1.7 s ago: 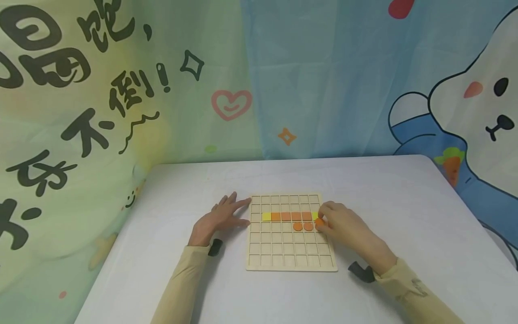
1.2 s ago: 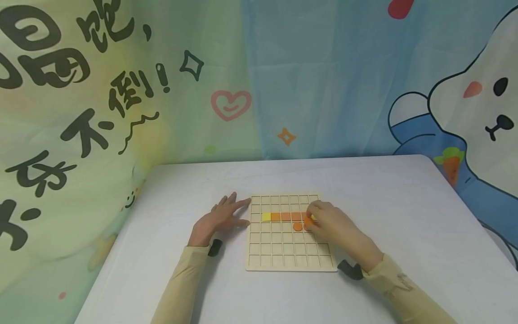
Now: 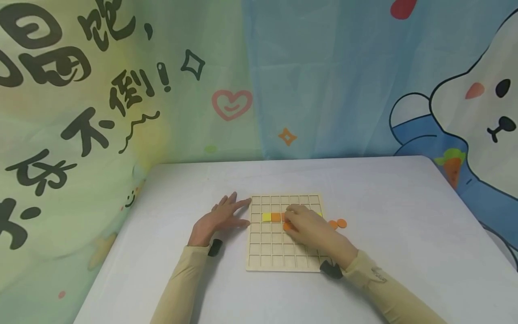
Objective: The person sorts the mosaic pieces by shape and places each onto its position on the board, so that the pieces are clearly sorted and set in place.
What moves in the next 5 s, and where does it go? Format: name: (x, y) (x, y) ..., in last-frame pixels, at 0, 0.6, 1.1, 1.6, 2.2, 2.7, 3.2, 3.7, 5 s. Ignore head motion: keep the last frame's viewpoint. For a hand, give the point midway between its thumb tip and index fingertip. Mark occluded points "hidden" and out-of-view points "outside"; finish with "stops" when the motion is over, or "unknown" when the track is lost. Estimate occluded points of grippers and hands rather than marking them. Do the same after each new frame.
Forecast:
right hand: (292, 224) (291, 225) (292, 225) (294, 225) (299, 225) (306, 224) (311, 225) (321, 225) (345, 222)

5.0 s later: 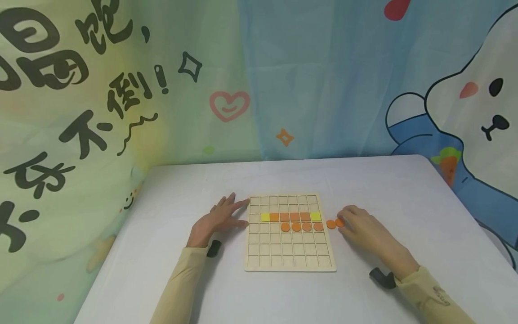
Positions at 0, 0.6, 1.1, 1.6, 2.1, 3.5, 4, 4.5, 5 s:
orange round mosaic piece: (340, 222) (340, 222) (340, 222) (336, 222) (330, 220) (301, 217) (290, 218) (282, 225) (275, 227)
right hand: (342, 221) (344, 222) (344, 222) (339, 221) (333, 219) (305, 218) (295, 219) (288, 223) (280, 225)

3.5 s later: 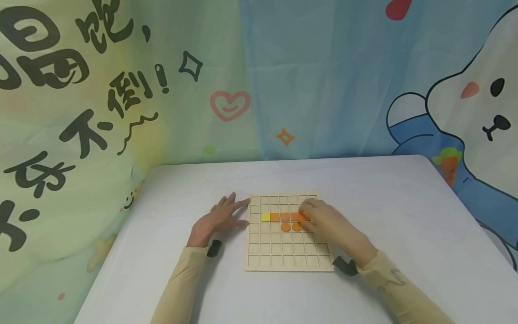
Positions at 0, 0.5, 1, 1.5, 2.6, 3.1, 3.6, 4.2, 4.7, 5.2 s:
orange round mosaic piece: (302, 217) (290, 218) (282, 225) (276, 226) stops
right hand: (305, 218) (296, 219) (288, 223) (281, 225) (279, 225) (280, 224) (284, 225) (293, 225) (300, 225) (308, 223)

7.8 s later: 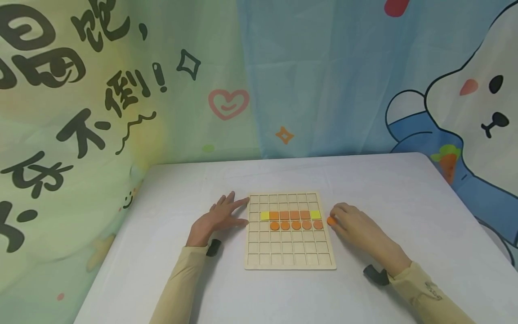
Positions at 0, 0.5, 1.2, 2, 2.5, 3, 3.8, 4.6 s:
orange round mosaic piece: (331, 221) (330, 220) (322, 219) (305, 219) (290, 220) (275, 224) (266, 225) (263, 225)
right hand: (335, 219) (334, 219) (326, 218) (308, 218) (296, 219) (282, 222) (272, 223) (267, 222)

